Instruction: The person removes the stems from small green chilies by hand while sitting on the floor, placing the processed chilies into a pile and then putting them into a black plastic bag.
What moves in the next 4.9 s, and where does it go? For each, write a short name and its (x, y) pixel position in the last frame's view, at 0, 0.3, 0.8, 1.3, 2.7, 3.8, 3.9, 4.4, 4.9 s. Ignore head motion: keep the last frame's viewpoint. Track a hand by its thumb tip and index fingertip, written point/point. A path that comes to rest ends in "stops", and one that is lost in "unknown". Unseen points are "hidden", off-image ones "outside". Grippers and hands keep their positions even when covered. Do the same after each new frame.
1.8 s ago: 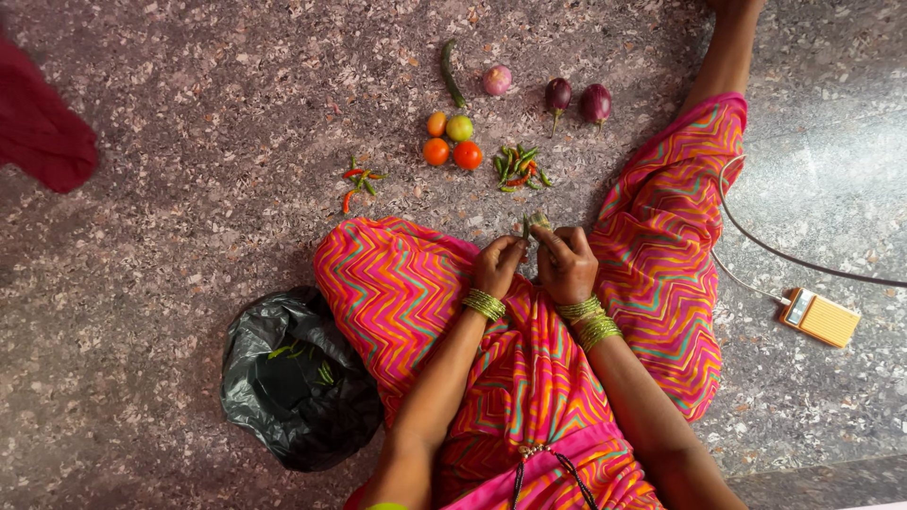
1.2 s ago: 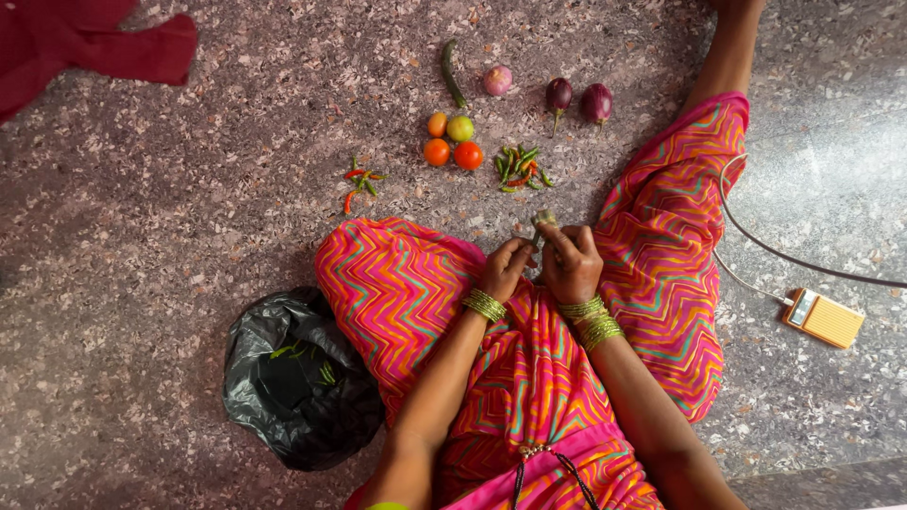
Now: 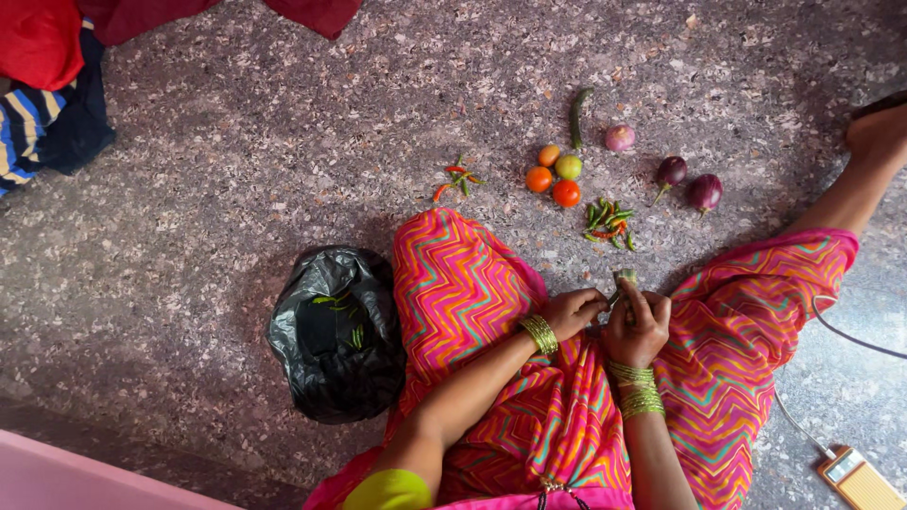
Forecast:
folded green checked cloth: (625, 280) (589, 286) (596, 283) (597, 280) (596, 281) (587, 281) (598, 278) (596, 280) (605, 281)
small green chili: (614, 297) (591, 272) (596, 273) (594, 287) (595, 288) (586, 283) (597, 289) stops
left hand: (599, 304)/(604, 303) (582, 282)/(589, 282) (588, 287)/(591, 287) (588, 292)/(590, 292) (588, 291)/(590, 291) (582, 289)/(582, 285) (587, 296)/(585, 292) (584, 292)/(583, 289) (590, 297)/(591, 296)
right hand: (625, 298)/(625, 280) (592, 307)/(591, 289) (601, 303)/(600, 284) (600, 298)/(601, 281) (596, 300)/(595, 281) (588, 302)/(586, 281) (597, 298)/(596, 278) (595, 300)/(595, 277) (606, 300)/(608, 278)

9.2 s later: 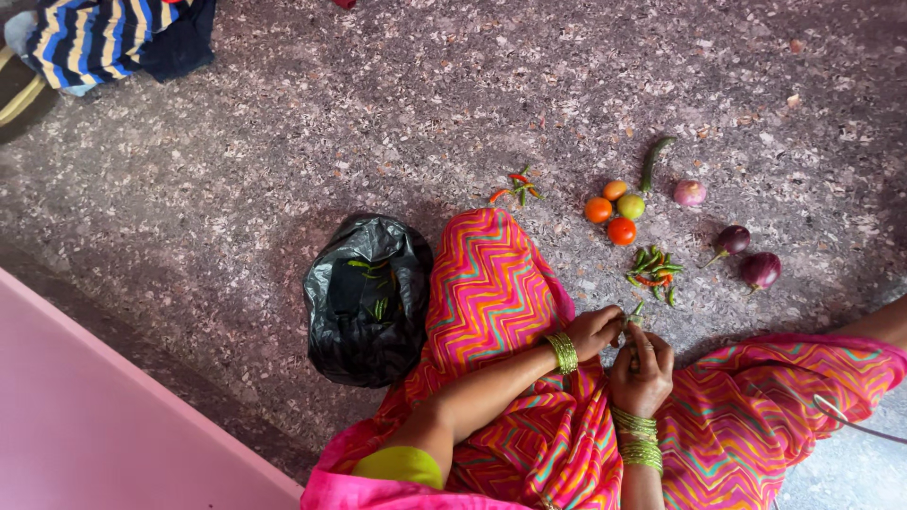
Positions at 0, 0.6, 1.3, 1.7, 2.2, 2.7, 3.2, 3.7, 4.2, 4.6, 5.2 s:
folded green checked cloth: (632, 323) (635, 324) (648, 322) (651, 333) (657, 335) (666, 339) (644, 329) (654, 326) (641, 327) (630, 323) (624, 329)
small green chili: (636, 312) (631, 321) (633, 326) (635, 334) (632, 347) (640, 340) (629, 333) (631, 331) (619, 328) (612, 329) (625, 317)
left hand: (623, 325)/(623, 327) (622, 333)/(622, 327) (621, 331)/(620, 341) (620, 337)/(622, 348) (623, 345)/(627, 355) (625, 342)/(625, 352) (618, 332)/(617, 345) (620, 332)/(615, 344) (615, 328)/(618, 337) (605, 332)/(603, 346) (610, 333)/(615, 330)
right hand: (631, 345)/(635, 324) (631, 344)/(632, 324) (647, 340)/(654, 322) (667, 345)/(667, 321) (653, 346)/(665, 335) (659, 339)/(661, 336) (647, 345)/(648, 327) (657, 345)/(663, 326) (646, 347)/(653, 326) (634, 341)/(632, 316) (617, 349)/(626, 322)

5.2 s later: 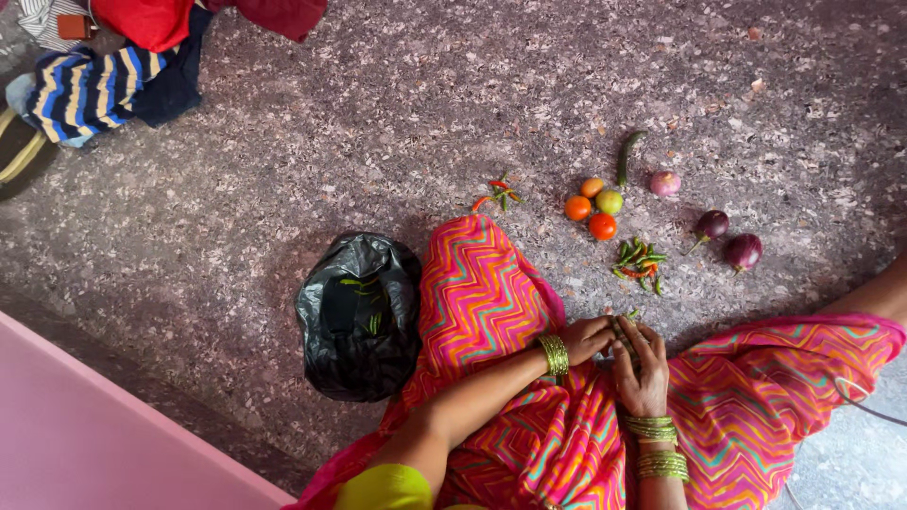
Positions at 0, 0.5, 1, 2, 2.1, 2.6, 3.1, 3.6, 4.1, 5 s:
folded green checked cloth: (624, 327) (624, 326) (632, 324) (638, 324) (627, 327) (623, 326) (625, 326) (629, 324) (678, 325) (656, 327)
left hand: (614, 333)/(618, 330) (616, 335)/(621, 334) (618, 334)/(616, 330) (619, 332)/(620, 339) (619, 328)/(622, 338) (616, 329)/(623, 332) (618, 329)/(625, 329) (616, 330)/(618, 333) (613, 323)/(615, 318) (542, 192)/(537, 173)
right hand: (618, 347)/(626, 320) (629, 341)/(630, 317) (637, 337)/(637, 313) (640, 340)/(645, 319) (636, 343)/(641, 322) (628, 345)/(633, 322) (629, 343)/(633, 321) (630, 338)/(634, 317) (674, 334)/(684, 316) (657, 341)/(667, 324)

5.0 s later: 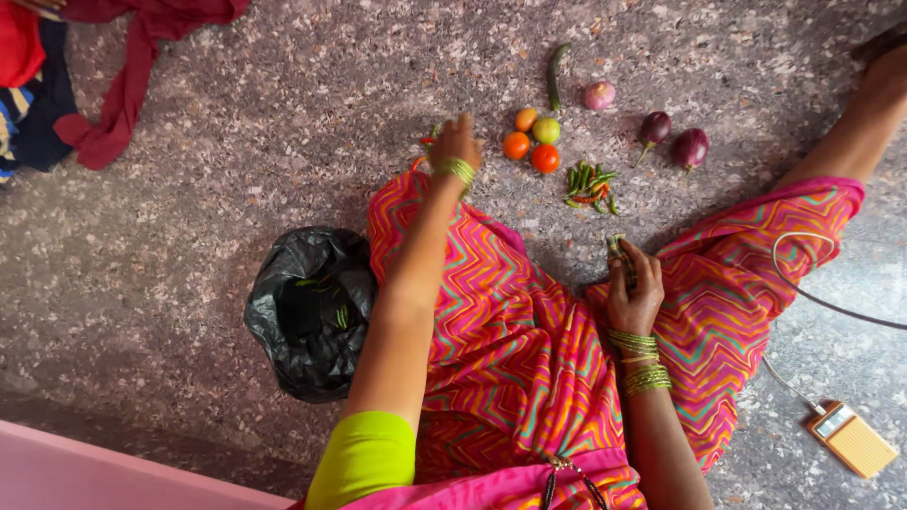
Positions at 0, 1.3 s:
left hand: (477, 137)/(468, 118) (556, 231)/(558, 228)

